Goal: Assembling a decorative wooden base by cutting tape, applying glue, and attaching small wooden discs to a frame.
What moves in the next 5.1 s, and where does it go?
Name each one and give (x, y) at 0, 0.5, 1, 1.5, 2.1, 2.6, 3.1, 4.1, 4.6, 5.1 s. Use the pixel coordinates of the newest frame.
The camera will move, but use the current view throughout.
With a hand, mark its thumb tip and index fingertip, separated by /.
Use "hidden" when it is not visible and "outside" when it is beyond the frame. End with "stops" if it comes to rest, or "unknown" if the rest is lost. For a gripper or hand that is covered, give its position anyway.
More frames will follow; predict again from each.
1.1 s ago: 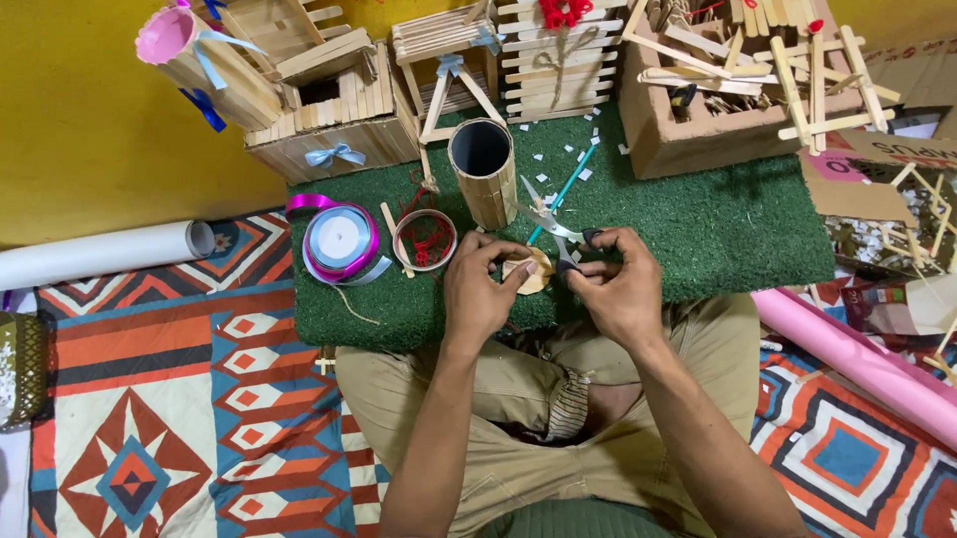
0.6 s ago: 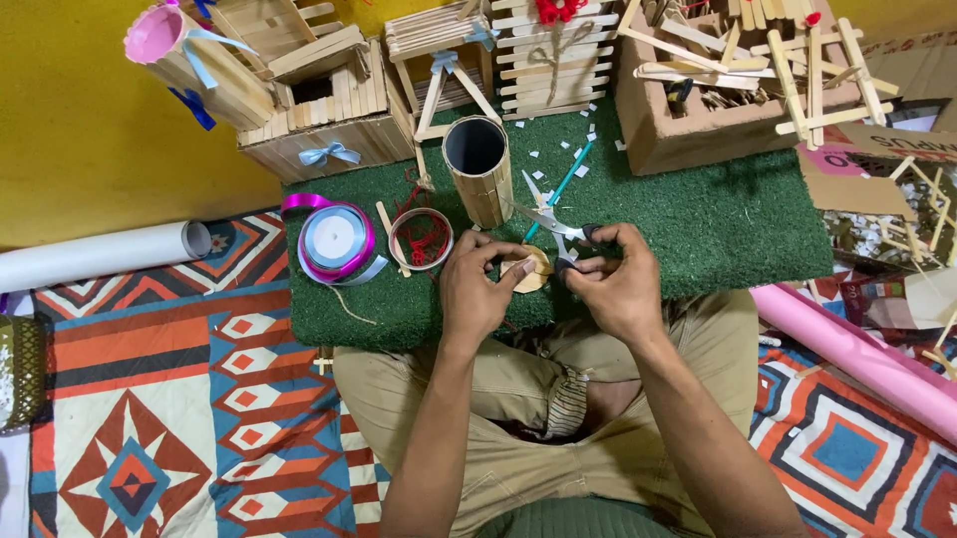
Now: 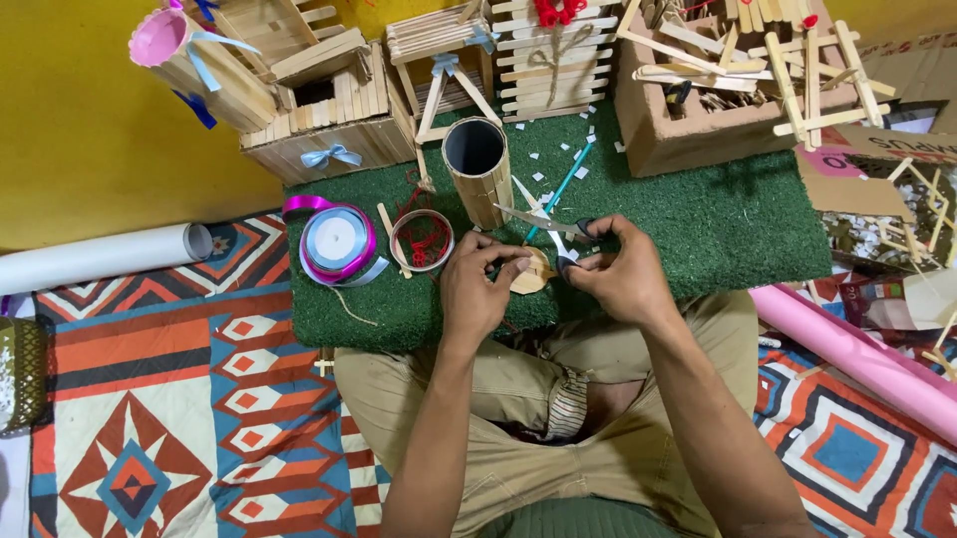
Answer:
black-handled scissors: (552, 227) (550, 227) (549, 230) (550, 235) (576, 225) (572, 257) (551, 259) (601, 227) (611, 216) (614, 239)
left hand: (523, 257)/(527, 255) (532, 263)/(524, 252) (538, 270)/(523, 255) (537, 270)/(524, 254) (536, 267)/(521, 247) (380, 268)/(358, 250) (399, 273)/(370, 249) (382, 273)/(362, 251) (393, 252)/(374, 230) unknown
right hand: (570, 274)/(590, 236) (567, 275)/(588, 238) (569, 277)/(591, 241) (572, 278)/(593, 241) (578, 267)/(603, 232) (574, 275)/(596, 239) (562, 286)/(576, 250) (586, 267)/(627, 240) (595, 262)/(627, 231) (615, 278)/(647, 252)

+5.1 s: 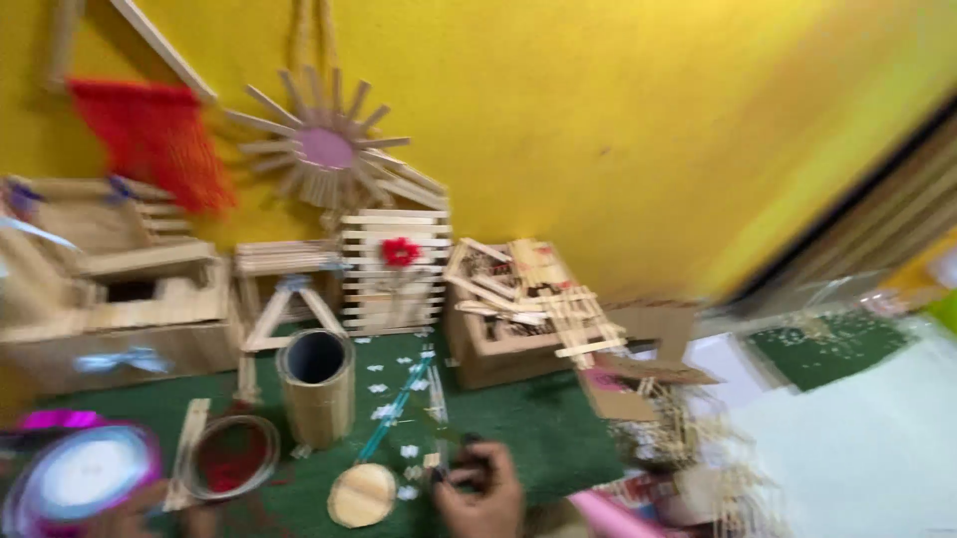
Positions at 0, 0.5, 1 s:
black-handled scissors: (444, 438) (585, 349) (519, 362)
right hand: (448, 478)/(473, 449) (585, 391)/(614, 367) (516, 396)/(543, 377)

